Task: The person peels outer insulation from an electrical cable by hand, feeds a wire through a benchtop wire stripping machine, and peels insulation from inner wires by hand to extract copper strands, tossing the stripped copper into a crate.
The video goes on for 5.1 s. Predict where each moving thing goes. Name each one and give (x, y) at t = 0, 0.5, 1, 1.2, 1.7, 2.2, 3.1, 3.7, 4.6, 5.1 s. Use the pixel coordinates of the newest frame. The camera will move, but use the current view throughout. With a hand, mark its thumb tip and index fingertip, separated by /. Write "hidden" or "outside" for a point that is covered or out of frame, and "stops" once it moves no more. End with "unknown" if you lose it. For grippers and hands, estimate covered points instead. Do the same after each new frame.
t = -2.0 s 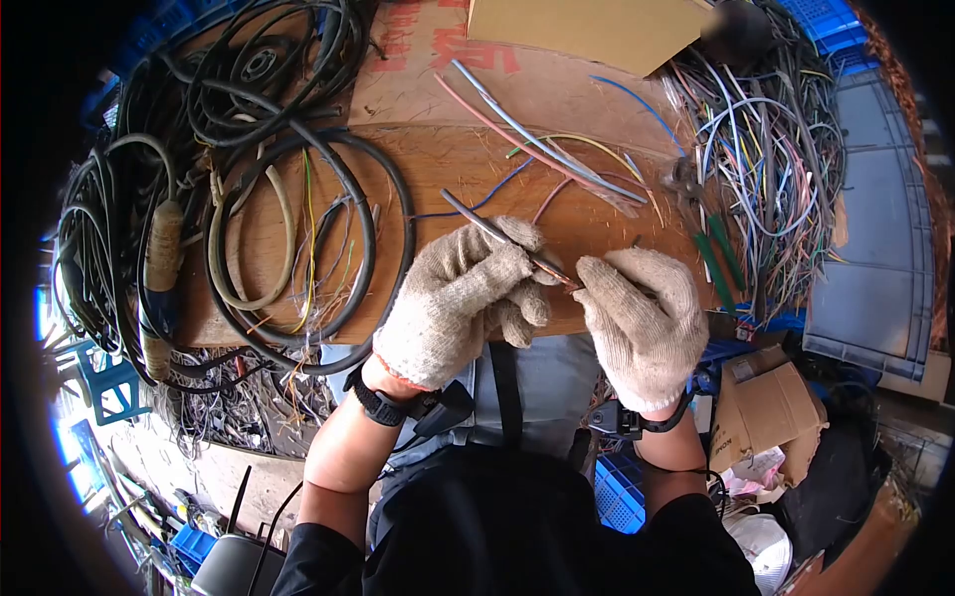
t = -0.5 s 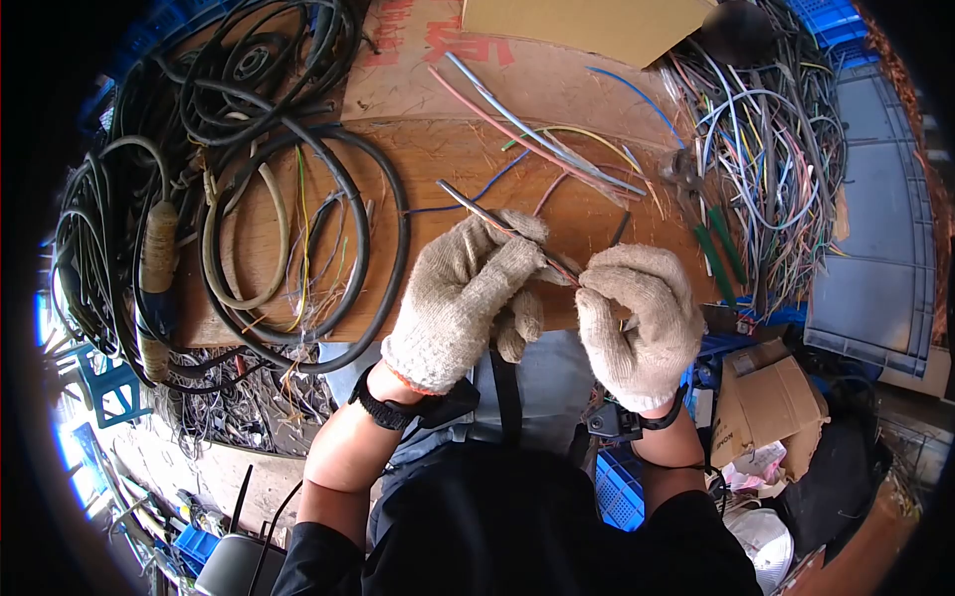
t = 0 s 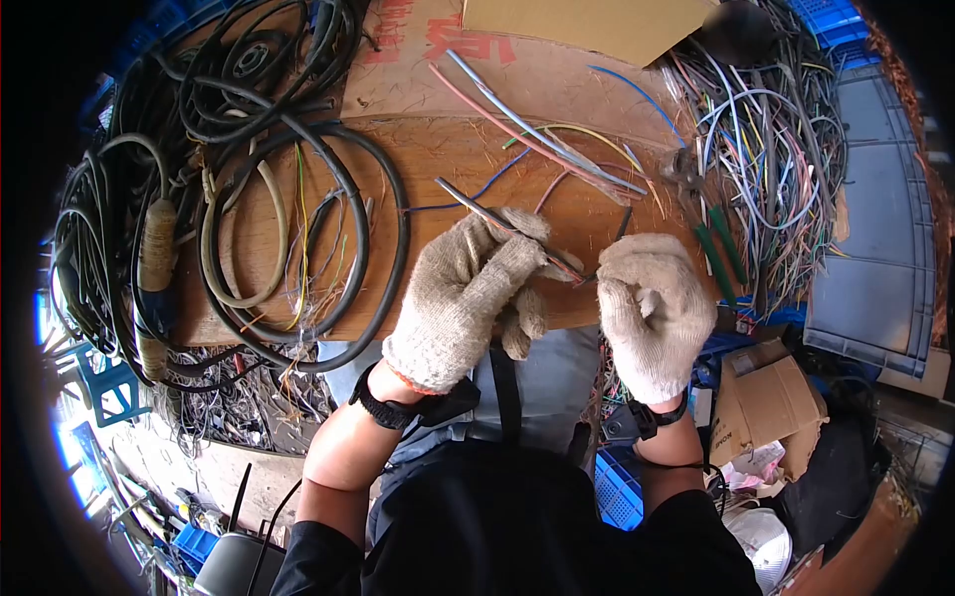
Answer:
left hand: (528, 239)/(537, 231) (527, 237)/(537, 233) (527, 242)/(537, 235) (526, 241)/(533, 237) (522, 235)/(529, 232) (527, 237)/(535, 231) (556, 268)/(561, 269) (558, 273)/(563, 276) (568, 294)/(562, 292) (573, 300)/(563, 294)
right hand: (596, 285)/(610, 269) (581, 297)/(599, 280) (595, 289)/(605, 282) (597, 288)/(606, 281) (606, 271)/(613, 266) (581, 304)/(606, 266) (580, 282)/(603, 265) (571, 290)/(592, 275) (588, 293)/(596, 275) (584, 295)/(593, 278)

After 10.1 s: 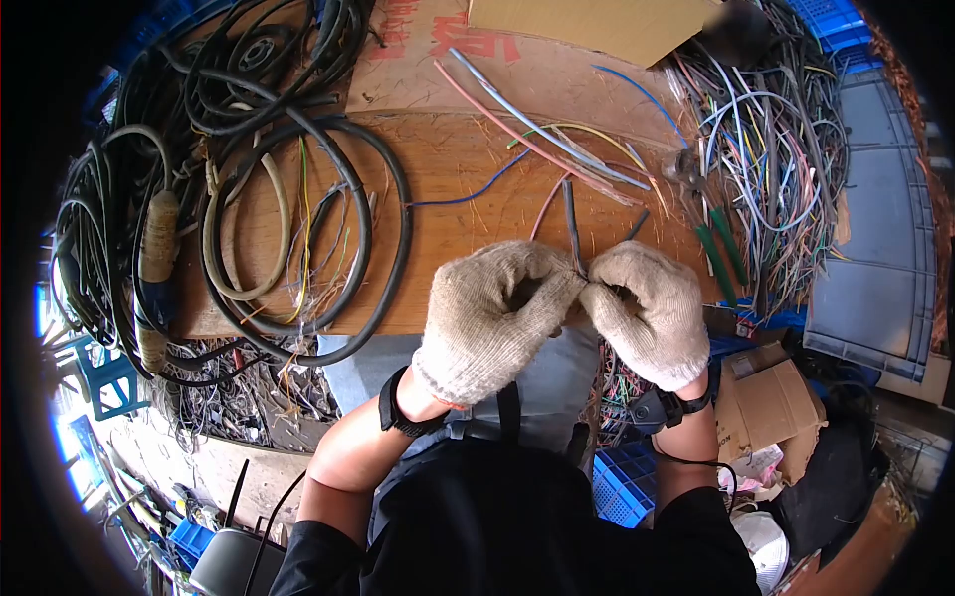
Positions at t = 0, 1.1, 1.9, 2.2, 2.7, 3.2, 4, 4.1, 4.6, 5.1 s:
short dark gray insulated copper wire: (579, 270) (584, 283) (579, 290) (580, 294) (584, 286) (592, 295) (591, 291) (591, 289) (581, 287) (590, 266)
left hand: (570, 281)/(565, 283) (549, 260)/(560, 264) (550, 264)/(556, 264) (550, 264)/(554, 265) (544, 266)/(551, 244) (539, 250)/(547, 248) (527, 249)/(538, 246) (526, 252)/(537, 251) (535, 255)/(542, 246) (527, 253)/(540, 239)
right hand: (581, 296)/(593, 279) (600, 296)/(596, 290) (595, 307)/(594, 290) (580, 320)/(587, 290) (588, 301)/(593, 281) (603, 304)/(609, 284) (725, 243)/(649, 282) (700, 252)/(628, 276) (573, 297)/(577, 270) (602, 281)/(598, 263)

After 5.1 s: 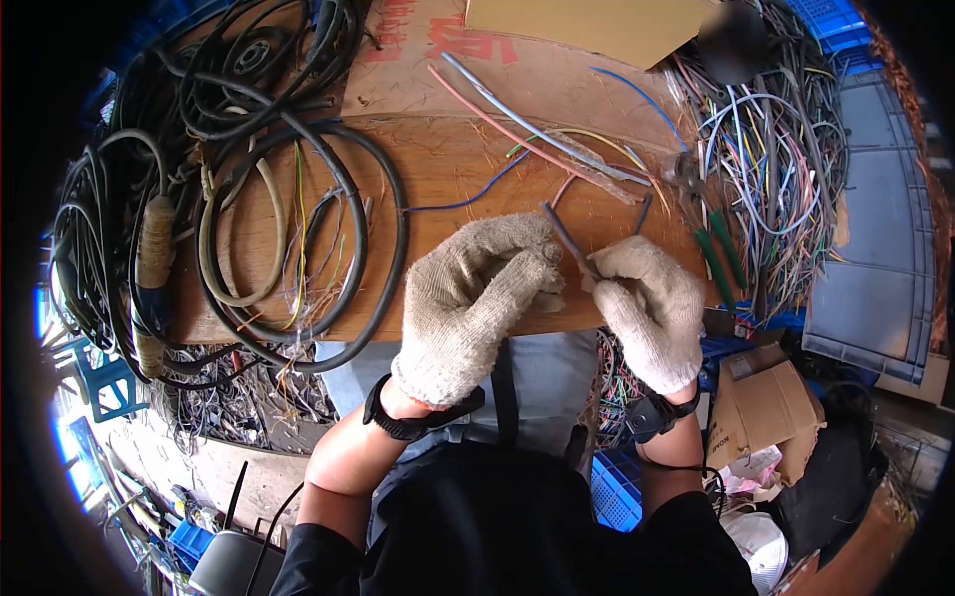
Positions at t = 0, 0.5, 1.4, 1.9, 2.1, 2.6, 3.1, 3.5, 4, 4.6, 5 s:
short dark gray insulated copper wire: (588, 273) (579, 281) (579, 291) (564, 266) (585, 269) (558, 284) (554, 275) (559, 253) stops
left hand: (524, 261)/(538, 246) (531, 273)/(543, 242) (562, 286)/(560, 281) (562, 303)/(564, 285) (536, 290)/(542, 264) (538, 293)/(539, 277) (536, 284)/(537, 269) (539, 263)/(540, 253) (529, 254)/(532, 252) (541, 267)/(540, 249) (541, 266)/(542, 250)
right hand: (600, 287)/(596, 269) (588, 295)/(583, 276) (612, 279)/(612, 256) (566, 281)/(569, 258) (579, 285)/(587, 262) (566, 304)/(571, 283) (567, 293)/(571, 273) (570, 266)/(574, 247) (564, 258)/(560, 248) (568, 270)/(572, 247) (567, 271)/(567, 245)

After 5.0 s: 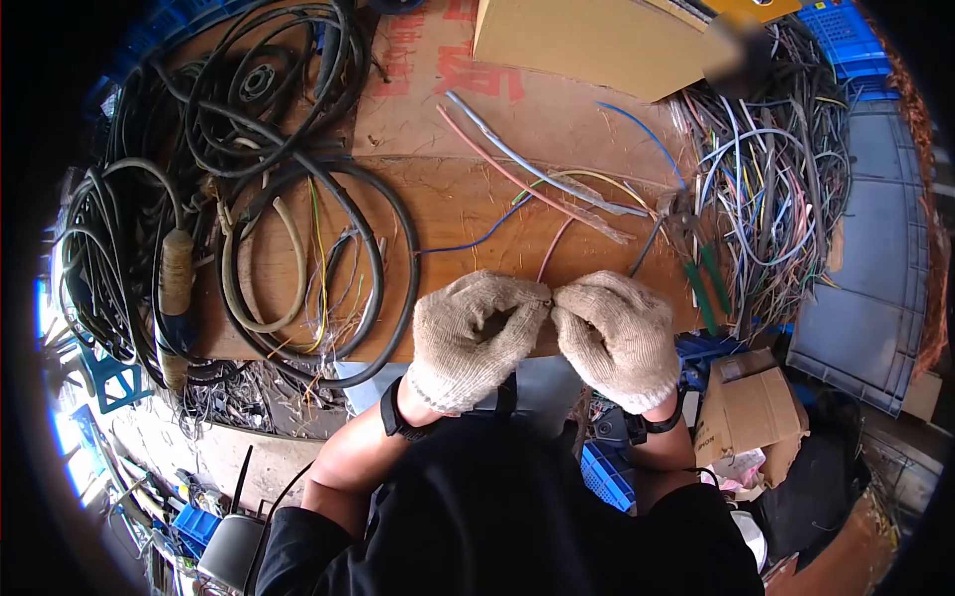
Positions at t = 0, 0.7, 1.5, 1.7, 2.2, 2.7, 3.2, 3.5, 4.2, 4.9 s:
short dark gray insulated copper wire: (549, 302) (549, 306) (548, 301) (542, 294) (564, 300) (573, 314) (553, 297) (548, 302) (555, 290) (601, 266)
left hand: (536, 314)/(539, 298) (536, 312)/(536, 298) (534, 310)/(531, 303) (529, 302)/(530, 295) (548, 314)/(548, 299) (536, 301)/(528, 300) (538, 296)/(538, 284) (522, 285)/(527, 288) (466, 256)/(483, 242) (459, 274)/(490, 249)
right hand: (559, 319)/(560, 300) (553, 325)/(561, 303) (558, 309)/(557, 296) (551, 305)/(552, 293) (567, 292)/(566, 276) (583, 285)/(575, 264) (563, 308)/(572, 291) (558, 311)/(567, 291) (571, 307)/(574, 284) (609, 280)/(616, 259)

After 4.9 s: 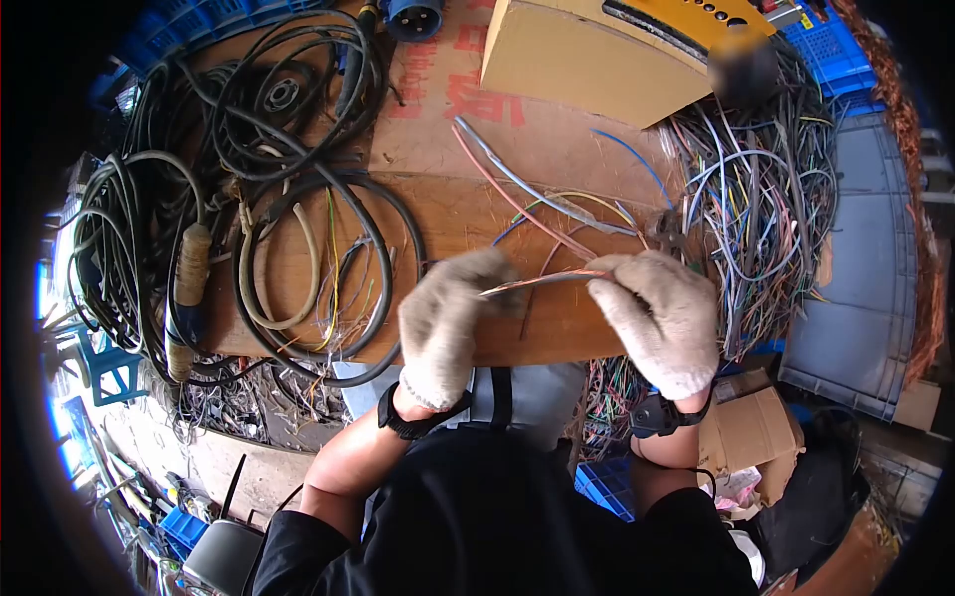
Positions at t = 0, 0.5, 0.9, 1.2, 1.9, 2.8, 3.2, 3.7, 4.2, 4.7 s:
short dark gray insulated copper wire: (589, 273) (593, 264) (576, 263) (565, 252) (538, 233) (528, 240) (589, 210) (588, 193) (519, 242) (490, 225)
left hand: (464, 276)/(491, 258) (523, 302)/(526, 301) (532, 314)/(545, 283) (534, 313)/(545, 287) (512, 285)/(523, 265) (499, 299)/(515, 271) (511, 310)/(488, 237) (504, 301)/(508, 282) (528, 296)/(535, 289) (494, 273)/(514, 278)
right hand: (597, 286)/(603, 267) (596, 293)/(593, 272) (586, 289)/(577, 281) (581, 274)/(567, 262) (625, 244)/(592, 246) (570, 288)/(575, 268) (627, 287)/(625, 279) (614, 290)/(611, 281) (530, 323)/(543, 305) (515, 345)/(533, 303)

